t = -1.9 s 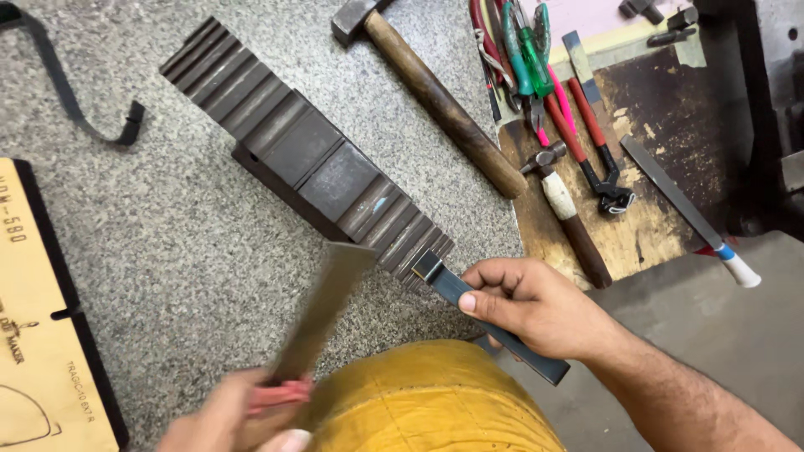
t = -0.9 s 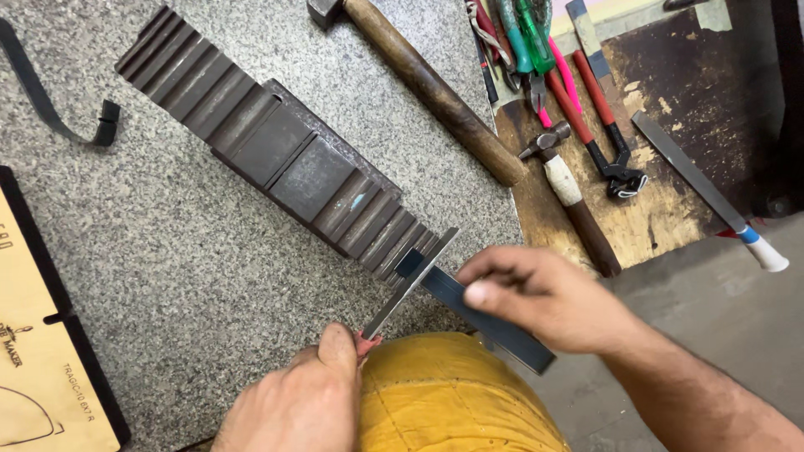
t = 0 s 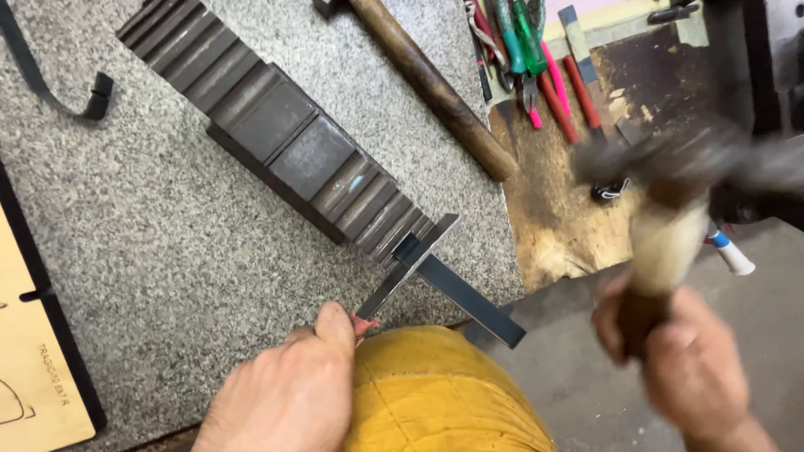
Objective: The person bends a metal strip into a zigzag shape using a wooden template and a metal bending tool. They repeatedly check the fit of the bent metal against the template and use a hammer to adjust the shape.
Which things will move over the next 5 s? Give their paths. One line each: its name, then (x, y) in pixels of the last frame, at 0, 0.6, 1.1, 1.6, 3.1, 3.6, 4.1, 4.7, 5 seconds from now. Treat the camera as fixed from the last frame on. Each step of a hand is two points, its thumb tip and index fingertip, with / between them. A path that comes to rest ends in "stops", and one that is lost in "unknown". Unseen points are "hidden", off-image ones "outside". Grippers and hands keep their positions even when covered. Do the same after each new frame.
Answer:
bent blue steel strip: (462, 294) (462, 294) (462, 294) (462, 294) (478, 306) stops
flat steel tool with red-wrapped wooden handle: (379, 299) (387, 310) (396, 328) (379, 321) (378, 312) (376, 321) (385, 320) stops
small ball-peen hammer with white-taped handle: (663, 257) outside (776, 300) (557, 200) stops
large cross-peen hammer with wooden handle: (425, 78) (425, 78) (425, 78) (425, 78) (425, 78) (425, 78) (423, 74) (598, 280) (541, 307)
left hand: (339, 343)/(322, 344) (335, 363)/(331, 362) (351, 351)/(348, 341) (349, 378)/(331, 379) (339, 356)/(320, 361) (347, 353)/(323, 365) (360, 357)/(335, 365) (354, 356)/(335, 368) (362, 358)/(342, 363)
right hand: (665, 330)/(614, 300) (627, 420)/(611, 396) (706, 352)/(761, 305) (571, 289)/(575, 256) (463, 302)/(462, 307) (491, 278)/(477, 275) (467, 147)/(470, 120) (616, 345)/(649, 273) (592, 354)/(577, 310)

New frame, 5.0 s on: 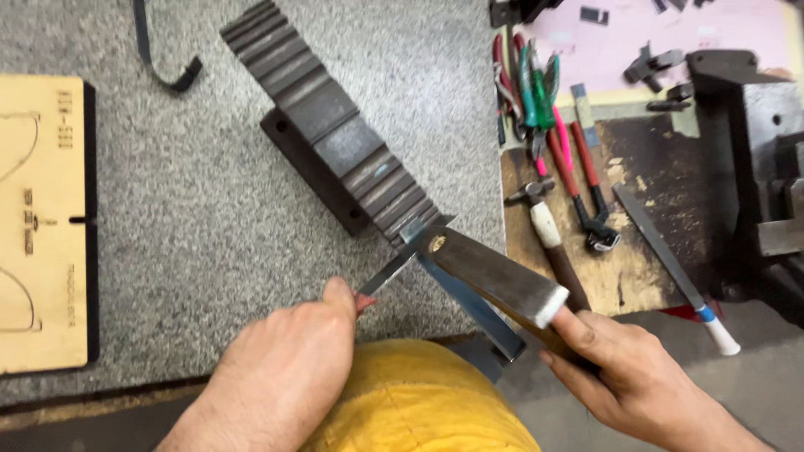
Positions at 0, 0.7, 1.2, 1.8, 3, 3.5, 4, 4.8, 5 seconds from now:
bent blue steel strip: (467, 299) (467, 299) (467, 299) (467, 299) (492, 275) (461, 77) (454, 85) (421, 118) (408, 139)
flat steel tool with red-wrapped wooden handle: (376, 282) (383, 277) (384, 282) (381, 282) (301, 273) (321, 202) (294, 249) (388, 282) (383, 287)
large cross-peen hammer with wooden handle: (521, 314) (594, 343) (542, 303) (481, 186) (433, 121) stops
left hand: (348, 311)/(328, 317) (334, 315)/(328, 309) (343, 308)/(333, 308) (334, 313)/(328, 314) (299, 321)/(286, 298) (388, 269)/(348, 241) (322, 310)/(311, 291) (360, 304)/(352, 305) (357, 296)/(352, 297)
right hand: (565, 369)/(554, 321) (569, 368)/(561, 295) (577, 359)/(577, 285) (495, 242)/(497, 202) (532, 293)/(506, 260) (455, 216)/(502, 199) (440, 198)/(474, 204) (457, 239)/(461, 206) (469, 247)/(470, 213)

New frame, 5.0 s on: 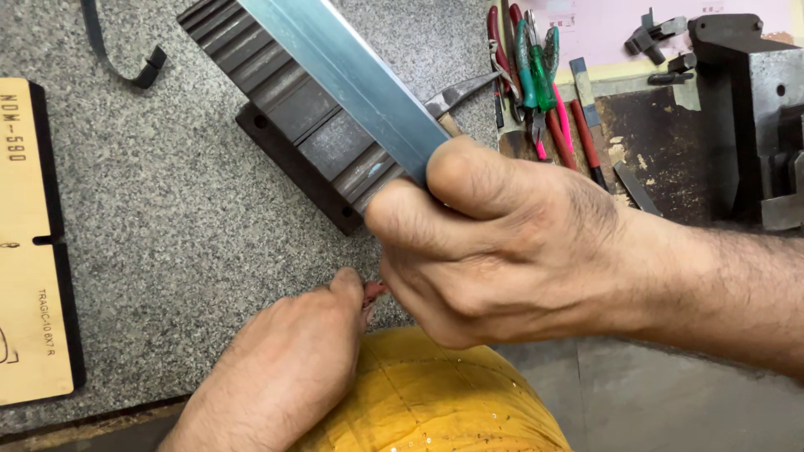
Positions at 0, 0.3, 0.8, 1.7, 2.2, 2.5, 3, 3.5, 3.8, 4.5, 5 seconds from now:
bent blue steel strip: (402, 132) (426, 131) (426, 131) (426, 131) (426, 131) (426, 131) (426, 131) (426, 131) (355, 52) outside outside
flat steel tool with red-wrapped wooden handle: (376, 289) (377, 290) (385, 267) (397, 264) (399, 267) (397, 266) (403, 265) (283, 281) (267, 267) (250, 248) (250, 248)
large cross-peen hammer with wooden handle: (450, 123) (450, 123) (470, 175) (544, 287) (590, 306) (541, 283) (493, 204) (462, 267) stops
left hand: (349, 302)/(342, 300) (333, 303)/(340, 289) (327, 310)/(334, 295) (356, 306)/(344, 303) (357, 306)/(349, 301) (350, 307)/(350, 299) (358, 315)/(350, 306) (290, 334)/(281, 327) (278, 306)/(264, 283) unknown
right hand: (475, 259)/(478, 225) (442, 272)/(432, 244) (497, 245)/(510, 197) (583, 378)/(586, 302) (611, 368)/(633, 303) (583, 380)/(583, 299) (496, 256)/(505, 198) (455, 275)/(461, 217) (456, 249)/(445, 236) outside unknown

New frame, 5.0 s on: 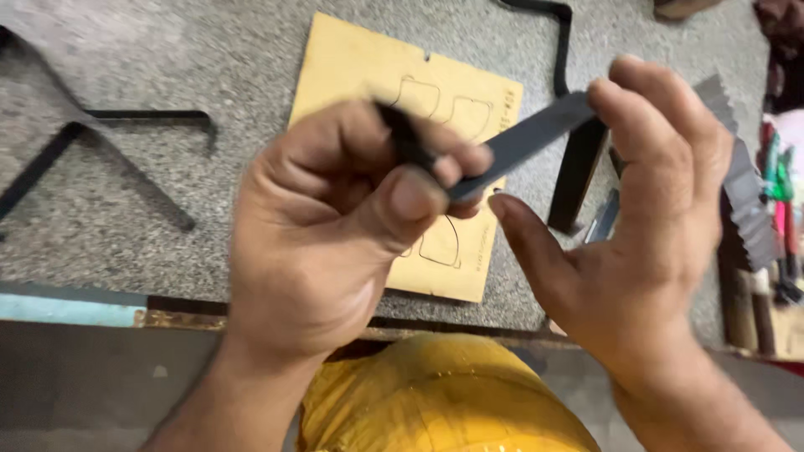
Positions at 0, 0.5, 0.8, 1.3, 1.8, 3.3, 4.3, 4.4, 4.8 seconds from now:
bent blue steel strip: (553, 123) (500, 181) (506, 170) (488, 155) (481, 146) (478, 152) (495, 162) (511, 155) (604, 135)
left hand: (407, 207)/(418, 208) (387, 259)/(400, 251) (372, 258)/(365, 230) (385, 245)/(387, 232) (382, 243)/(389, 233) (377, 235)/(388, 219) (382, 230)/(390, 213) (388, 220)/(395, 208) (520, 260)/(527, 235)
right hand: (503, 193)/(599, 103) (434, 265)/(435, 227) (449, 246)/(451, 224) (449, 239)/(440, 218) (444, 243)/(439, 218) (452, 242)/(441, 220) (453, 240)/(449, 219) (461, 242)/(457, 219) (536, 234)/(532, 215)

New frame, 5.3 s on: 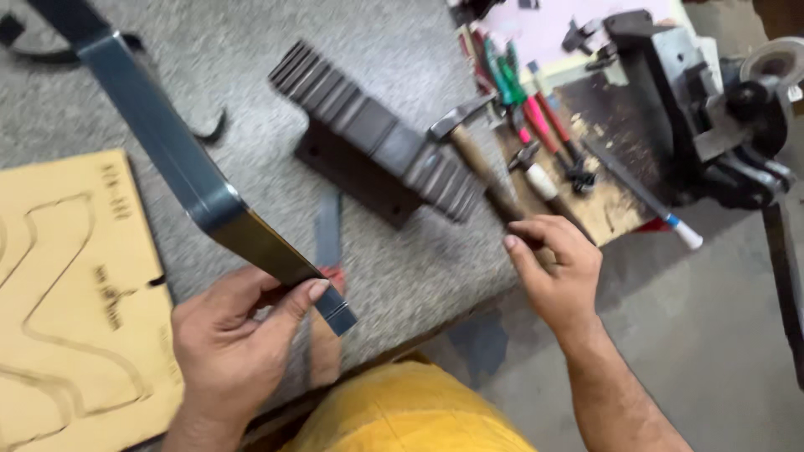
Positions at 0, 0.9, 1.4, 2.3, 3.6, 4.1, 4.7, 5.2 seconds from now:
bent blue steel strip: (216, 211) (392, 122) (406, 108) (411, 108) (213, 174) (138, 385) (2, 317) (30, 299)
large cross-peen hammer with wooden handle: (492, 186) (583, 208) (559, 273) (564, 282) (468, 191) (506, 246) stops
left hand: (319, 285)/(305, 267) (423, 181)/(410, 187) (424, 173)/(416, 165) (425, 172)/(417, 171) (328, 294)/(329, 285) outside outside outside
right hand: (510, 239)/(519, 224) (596, 279)/(577, 236) (579, 318)/(590, 273) (571, 326)/(594, 271) (491, 238)/(491, 211) outside (55, 400)/(15, 389) (59, 394)/(15, 386)

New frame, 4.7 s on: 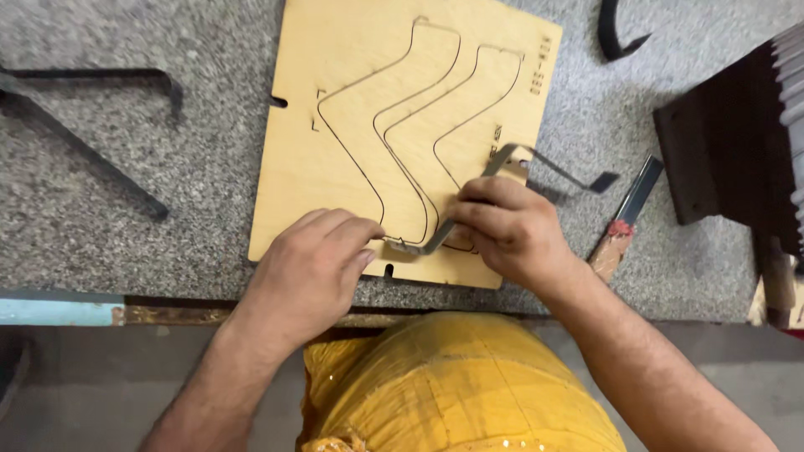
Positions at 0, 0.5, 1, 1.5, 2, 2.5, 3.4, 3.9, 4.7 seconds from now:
bent blue steel strip: (509, 149) (505, 143) (505, 138) (499, 136) (497, 138) (500, 139) (503, 146) (501, 143) (510, 141)
left hand: (371, 252)/(372, 234) (378, 250)/(390, 242) (382, 247)/(393, 239) (377, 247)/(393, 239) (378, 243)/(393, 236) (383, 239)/(393, 236) (383, 238)/(389, 235) (382, 237)/(389, 235) (389, 236)/(394, 221)

